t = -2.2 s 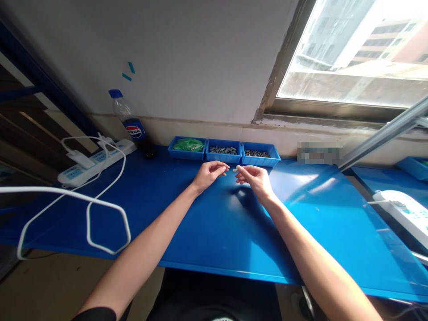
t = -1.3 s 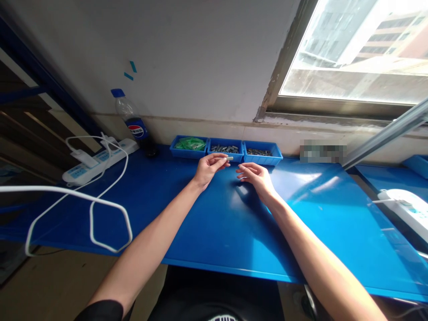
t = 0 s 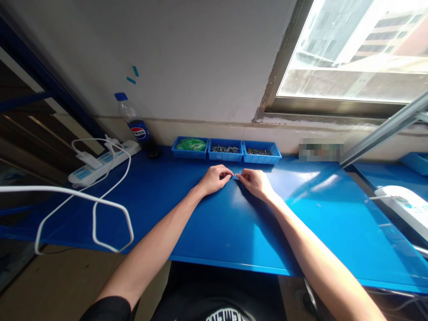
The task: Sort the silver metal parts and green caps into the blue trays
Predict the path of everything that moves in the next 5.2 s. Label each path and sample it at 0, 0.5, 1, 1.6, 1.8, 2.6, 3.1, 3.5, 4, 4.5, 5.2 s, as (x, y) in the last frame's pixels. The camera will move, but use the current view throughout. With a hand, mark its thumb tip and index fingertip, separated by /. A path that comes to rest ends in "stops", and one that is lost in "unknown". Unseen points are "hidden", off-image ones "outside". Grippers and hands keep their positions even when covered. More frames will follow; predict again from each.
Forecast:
blue plastic tray: (225, 151) (225, 151) (229, 150) (227, 155) (226, 156) (227, 157) (228, 159) (228, 160) (228, 148) (225, 152) (225, 152)
pile of silver metal cylinders: (225, 149) (225, 149) (233, 149) (230, 154) (229, 155) (234, 168) (237, 176) (231, 180) stops
left hand: (231, 176)/(235, 177) (224, 161)/(231, 157) (222, 157)/(228, 154) (222, 164)/(227, 166) (222, 168)/(226, 168) (235, 179)/(229, 177) (237, 175)/(239, 165) (237, 173)/(241, 168) (219, 165)/(224, 162) (225, 172)/(230, 171) (234, 173)/(236, 171)
right hand: (237, 175)/(245, 183) (237, 175)/(245, 183) (237, 175)/(245, 183) (240, 168)/(243, 174) (240, 167)/(243, 173) (244, 172)/(244, 170) (247, 173)/(245, 172) (248, 171)/(246, 172) (242, 159)/(246, 156) (244, 160)/(242, 158) (262, 164)/(262, 161)

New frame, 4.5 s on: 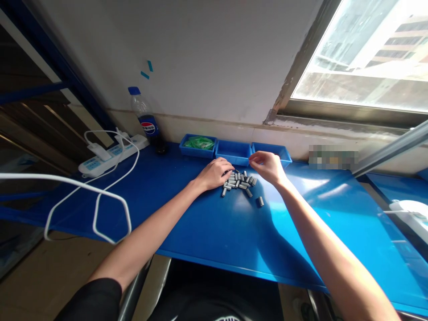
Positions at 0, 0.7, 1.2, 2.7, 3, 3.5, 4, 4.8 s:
blue plastic tray: (273, 154) (275, 159) (236, 154) (248, 159) (268, 147) (272, 152) stops
pile of dark metal screws: hidden (270, 156) hidden (241, 183) (240, 178) stops
left hand: (232, 172)/(237, 172) (241, 175)/(243, 173) (241, 164)/(235, 143) (265, 160)/(251, 131) (259, 142)/(253, 128) (244, 172)/(244, 157) (248, 171)/(244, 155) (196, 164)/(200, 167)
right hand: (252, 162)/(250, 160) (270, 167)/(270, 164) (246, 168)/(244, 165) (257, 168)/(257, 168) (266, 159)/(268, 160) (270, 164)/(267, 158) (263, 161)/(264, 158) (204, 155)/(204, 152)

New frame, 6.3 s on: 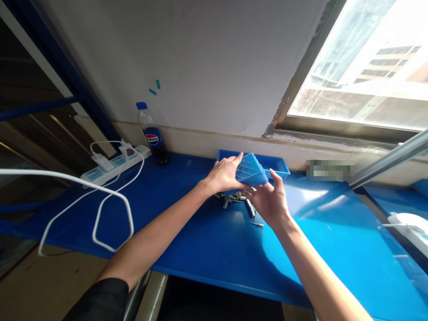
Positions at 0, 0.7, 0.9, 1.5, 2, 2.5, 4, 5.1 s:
blue plastic tray: (250, 170) (234, 165) (220, 166) (191, 151) (200, 157) stops
pile of green plastic packets: hidden (236, 185) (236, 185) (236, 185) (236, 185) (236, 185) (245, 187) (252, 202)
left hand: (249, 189)/(246, 153) (237, 175)/(231, 150) (224, 168)/(220, 151) (185, 155)/(173, 141) (201, 171)/(203, 160) (224, 169)/(227, 167) (230, 179)/(234, 176) (236, 181)/(240, 177)
right hand: (269, 170)/(250, 171) (260, 177)/(257, 187) (251, 173)/(249, 179) (203, 168)/(202, 165) (223, 161)/(218, 155) (260, 175)/(262, 184) (265, 187)/(256, 178) (279, 177)/(276, 167)

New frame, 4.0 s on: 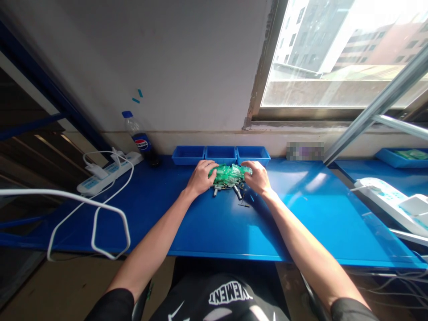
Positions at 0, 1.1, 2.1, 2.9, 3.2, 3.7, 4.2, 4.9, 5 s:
pile of green plastic packets: (229, 174) (220, 175) stops
small green plastic packet: hidden (252, 157) (213, 156) (187, 156) stops
small green plastic packet: hidden hidden hidden hidden hidden (239, 171) (234, 169) (227, 165) (226, 164)
left hand: (216, 170)/(220, 166) (220, 170)/(224, 166) (215, 159)/(216, 168) (213, 160)/(215, 166) (221, 167)/(222, 172) (222, 167)/(223, 172) (222, 167)/(223, 172) (229, 174)/(224, 182) (228, 174)/(224, 183)
right hand: (248, 173)/(240, 166) (256, 162)/(253, 153) (233, 168)/(232, 164) (237, 171)/(235, 163) (240, 174)/(235, 164) (241, 175)/(236, 164) unknown

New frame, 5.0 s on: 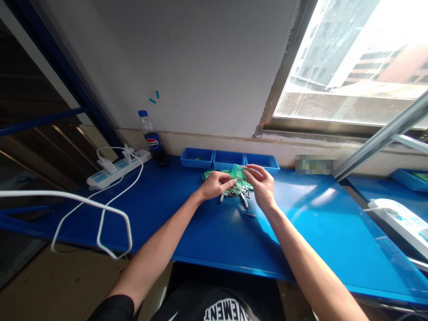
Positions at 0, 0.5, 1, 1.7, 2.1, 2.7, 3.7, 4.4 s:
small green plastic packet: (237, 171) (208, 153) (202, 159) (202, 159) (202, 159) (202, 159) hidden hidden
small green plastic packet: hidden hidden (253, 182) (257, 171) (238, 173) (230, 166) (198, 158) (198, 158)
left hand: (238, 181)/(232, 190) (212, 155)/(214, 162) (221, 160)/(226, 168) (230, 169)/(234, 176) (238, 179)/(233, 181) (231, 169)/(226, 179) (220, 164)/(223, 168) (224, 166)/(226, 171)
right hand: (245, 172)/(247, 167) (250, 172)/(249, 169) (253, 189)/(245, 176) (262, 175)/(256, 169) (245, 176)/(246, 169) (244, 174)/(244, 170) (244, 184)/(238, 175) unknown

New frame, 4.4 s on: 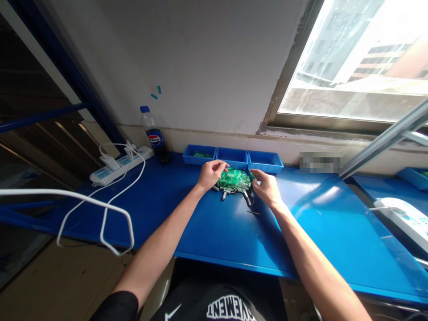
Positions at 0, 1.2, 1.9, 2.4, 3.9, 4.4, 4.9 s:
small green plastic packet: hidden (238, 171) (206, 151) stops
left hand: (227, 163)/(230, 168) (237, 173)/(232, 176) (219, 157)/(220, 160) (224, 160)/(225, 163) (238, 184)/(238, 187) (232, 178)/(233, 177) (226, 170)/(230, 167)

